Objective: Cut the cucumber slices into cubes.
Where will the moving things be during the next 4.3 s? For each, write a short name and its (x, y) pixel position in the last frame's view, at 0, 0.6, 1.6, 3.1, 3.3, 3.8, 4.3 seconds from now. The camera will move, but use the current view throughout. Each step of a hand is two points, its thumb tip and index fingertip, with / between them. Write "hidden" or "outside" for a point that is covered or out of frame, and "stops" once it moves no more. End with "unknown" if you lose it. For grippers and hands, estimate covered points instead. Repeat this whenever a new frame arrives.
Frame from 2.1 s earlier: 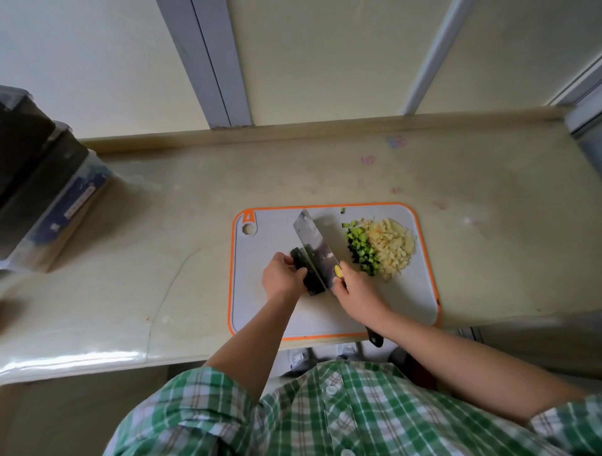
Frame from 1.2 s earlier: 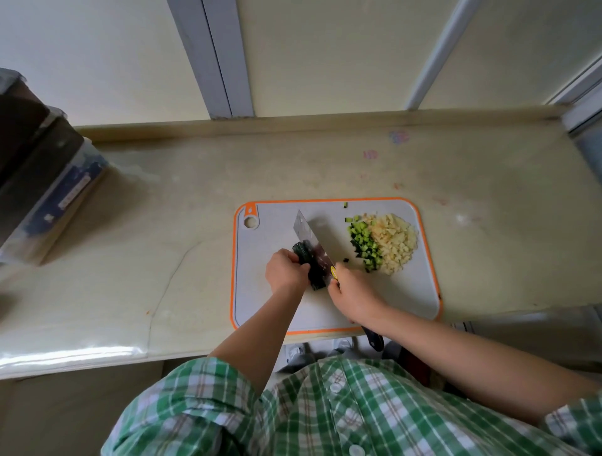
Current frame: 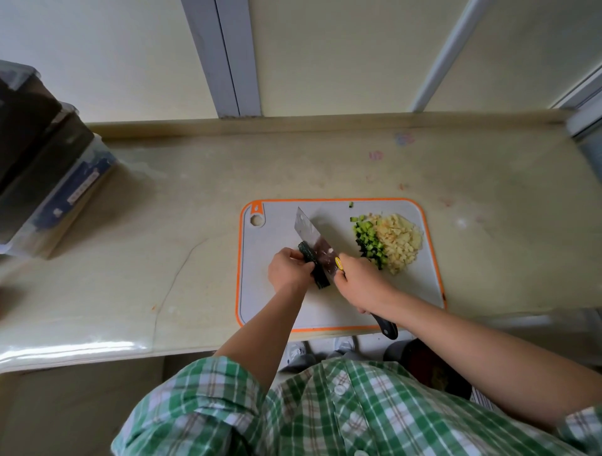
right hand: (341, 268)/(345, 277) (333, 285)/(337, 287) (346, 268)/(351, 274) (339, 271)/(346, 280) (337, 274)/(343, 283) (328, 280)/(331, 283) (337, 262)/(345, 272)

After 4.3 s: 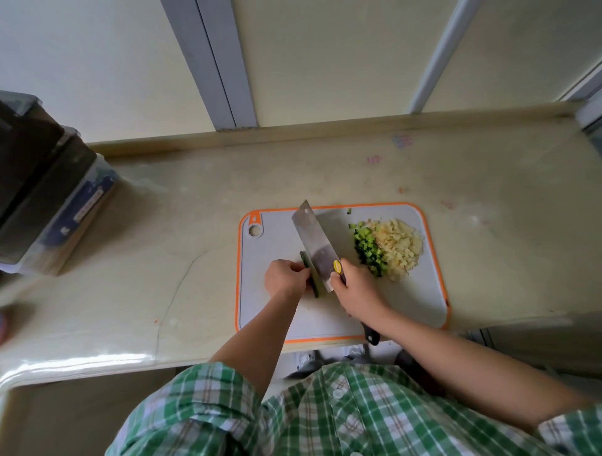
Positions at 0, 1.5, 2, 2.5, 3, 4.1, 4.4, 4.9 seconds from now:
steel cleaver with black handle: (325, 257) (347, 248) (305, 257) (287, 263) (338, 245) (363, 237) (364, 235) (350, 239)
bunch of cucumber slices: (311, 274) (298, 266) (297, 256) (297, 256) (305, 261) (307, 259) stops
left hand: (307, 267)/(310, 272) (304, 268)/(296, 253) (289, 252)/(306, 262) (263, 253)/(282, 266) (285, 238)/(288, 239) (294, 247)/(293, 239) (308, 275)/(314, 231) (316, 259)/(301, 246)
right hand: (333, 272)/(341, 281) (357, 263)/(367, 270) (335, 285)/(318, 259) (311, 285)/(303, 242) (348, 263)/(352, 267) (366, 251)/(372, 256) (368, 251)/(373, 256) (360, 258)/(363, 263)

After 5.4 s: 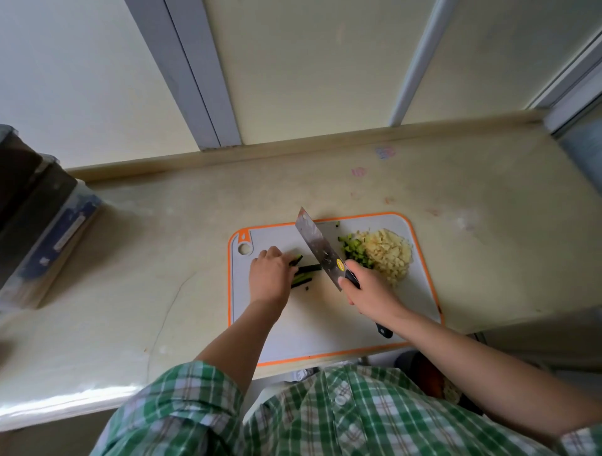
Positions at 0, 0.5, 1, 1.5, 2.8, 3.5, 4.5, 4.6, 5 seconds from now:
steel cleaver with black handle: (329, 258) (328, 258) (332, 256) (357, 250) (343, 262) (342, 260) (328, 262) stops
left hand: (294, 261)/(291, 255) (279, 267)/(286, 258) (290, 271)/(285, 258) (300, 290)/(302, 289) (295, 283)/(296, 268) (308, 287)/(311, 257) (306, 279)/(297, 269) (311, 284)/(299, 267) (307, 284)/(304, 265)
right hand: (342, 277)/(350, 281) (340, 275)/(348, 281) (343, 274)/(349, 281) (364, 270)/(365, 276) (351, 282)/(357, 288) (350, 281)/(354, 287) (340, 282)/(348, 286) (337, 279)/(345, 284) (336, 283)/(344, 285)

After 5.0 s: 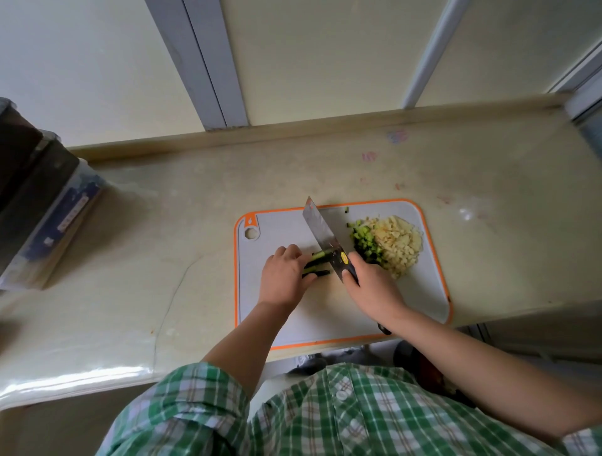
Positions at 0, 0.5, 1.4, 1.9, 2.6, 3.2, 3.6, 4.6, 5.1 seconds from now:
steel cleaver with black handle: (334, 249) (328, 252) (324, 254) (330, 248) (320, 257) (321, 259) (316, 259) (317, 262) (318, 252)
left hand: (315, 270)/(312, 251) (313, 270)/(310, 255) (308, 271)/(304, 258) (313, 275)/(306, 251) (306, 270)/(300, 261) (303, 273)/(297, 257) (301, 272)/(299, 261) (297, 273)/(294, 263) (297, 272)/(293, 263)
right hand: (345, 270)/(353, 272) (338, 269)/(340, 267) (335, 271)/(336, 271) (339, 264)/(342, 269) (329, 276)/(331, 271) (332, 276)/(335, 280) (325, 278)/(327, 279) (328, 278)/(331, 282) (329, 269)/(331, 275)

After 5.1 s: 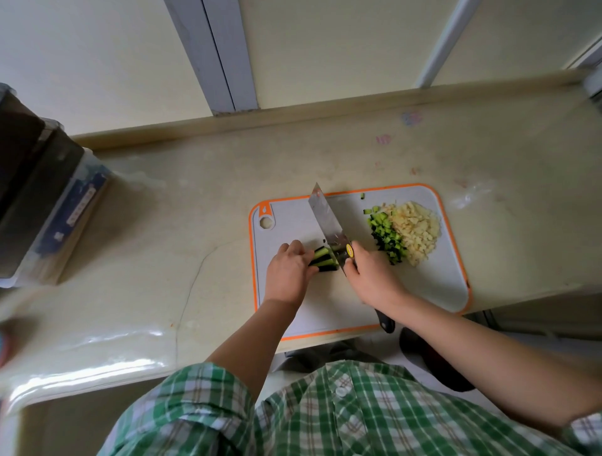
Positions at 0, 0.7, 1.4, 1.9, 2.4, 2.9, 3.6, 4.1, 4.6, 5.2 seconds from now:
steel cleaver with black handle: (339, 241) (335, 251) (335, 252) (335, 245) (331, 252) (332, 249) (328, 250) (331, 252) stops
right hand: (350, 257)/(353, 264) (343, 271)/(346, 273) (346, 272)/(350, 275) (348, 260)/(352, 266) (341, 272)/(343, 274) (345, 264)/(349, 269) (338, 269)/(341, 271) (344, 267)/(346, 271) (340, 269)/(343, 272) (343, 271)/(347, 277)

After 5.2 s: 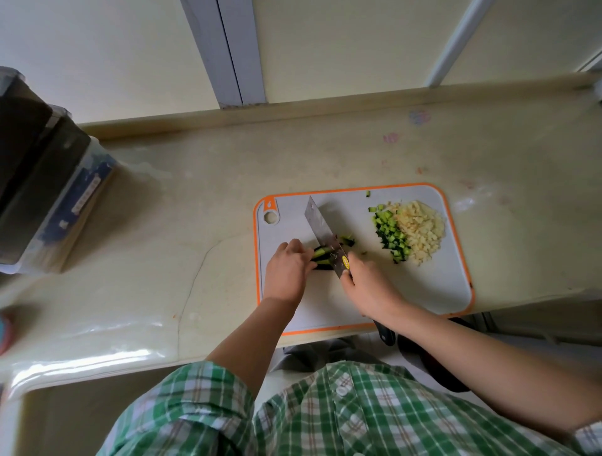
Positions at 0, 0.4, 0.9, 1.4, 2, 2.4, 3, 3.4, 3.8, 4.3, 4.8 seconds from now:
steel cleaver with black handle: (335, 251) (332, 250) (332, 253) (329, 250) (329, 255) (329, 253) (327, 256) (326, 251) (327, 255) stops
right hand: (347, 268)/(351, 274) (344, 268)/(347, 274) (344, 270)/(347, 275) (342, 267)/(344, 273) (340, 274)/(344, 278) (341, 273)/(346, 276) (340, 275)/(343, 279) (337, 267)/(341, 273) (341, 273)/(345, 278) (334, 275)/(337, 278) (337, 272)/(340, 276)

